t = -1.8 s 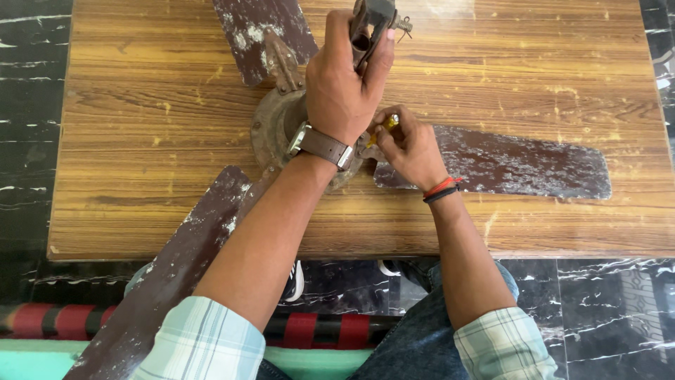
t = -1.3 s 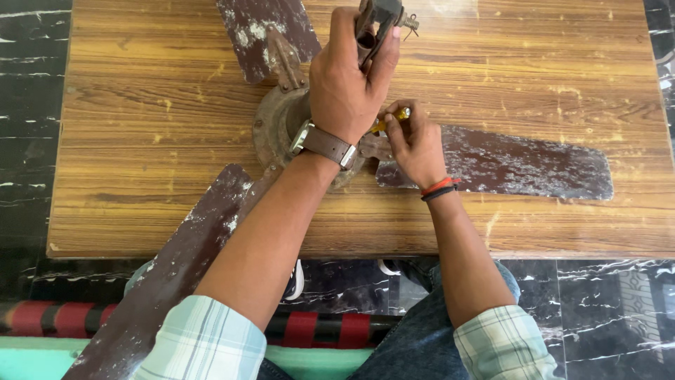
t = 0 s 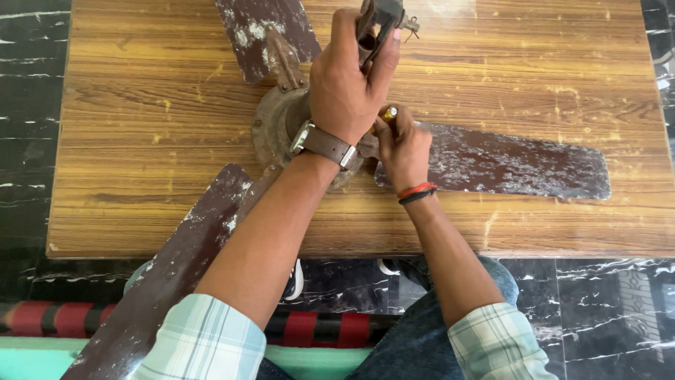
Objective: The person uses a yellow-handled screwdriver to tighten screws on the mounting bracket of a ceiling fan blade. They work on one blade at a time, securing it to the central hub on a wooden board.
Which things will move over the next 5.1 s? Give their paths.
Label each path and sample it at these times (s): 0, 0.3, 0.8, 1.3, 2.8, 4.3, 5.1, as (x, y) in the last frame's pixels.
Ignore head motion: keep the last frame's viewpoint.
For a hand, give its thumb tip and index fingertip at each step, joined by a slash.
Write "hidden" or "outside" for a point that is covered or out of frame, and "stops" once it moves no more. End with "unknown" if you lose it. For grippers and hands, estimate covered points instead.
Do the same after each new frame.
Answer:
yellow-handled screwdriver: (382, 120) (389, 123) (387, 126) (383, 128) (387, 129) (420, 155) (410, 153)
brown three-blade ceiling fan: (311, 129) (313, 130) (312, 128) (311, 128) (315, 129) (342, 104) (363, 116)
left hand: (396, 37)/(369, 29) (392, 37)/(365, 29) (395, 34)/(365, 26) (395, 32)/(365, 25) (389, 33)/(365, 17) (267, 204)/(250, 173) (435, 6)/outside
right hand: (376, 118)/(384, 116) (387, 110)/(404, 125) (385, 119)/(395, 119) (378, 122)/(386, 116) (378, 127)/(392, 122) (426, 153)/(435, 150) (415, 157)/(422, 147)

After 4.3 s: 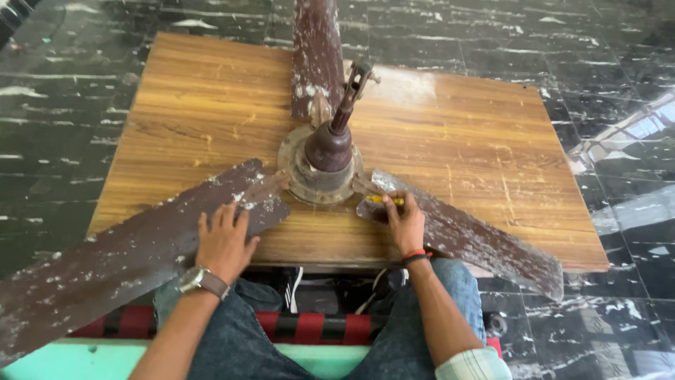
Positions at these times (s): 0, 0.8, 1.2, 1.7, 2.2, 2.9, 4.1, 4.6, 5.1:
yellow-handled screwdriver: (382, 199) (374, 200) (360, 210) (370, 196) (380, 192) (375, 189) (376, 167) (372, 167) (368, 168)
brown three-blade ceiling fan: (323, 160) (343, 153) (334, 157) (329, 161) (328, 154) (333, 149) (321, 143) stops
left hand: (256, 240)/(245, 212) (383, 91)/(370, 57) (400, 71)/(381, 78) (400, 58)/(377, 73) (376, 32)/(371, 45) (393, 40)/(380, 53) (378, 52)/(365, 62) (363, 64)/(349, 86) (376, 71)/(356, 98)
right hand: (386, 197)/(393, 196) (378, 203)/(383, 196) (359, 210)/(364, 204) (370, 198)/(374, 191) (397, 186)/(389, 189) (390, 187)/(383, 184) (377, 160)/(382, 161) (370, 162)/(380, 162) (365, 163)/(375, 164)

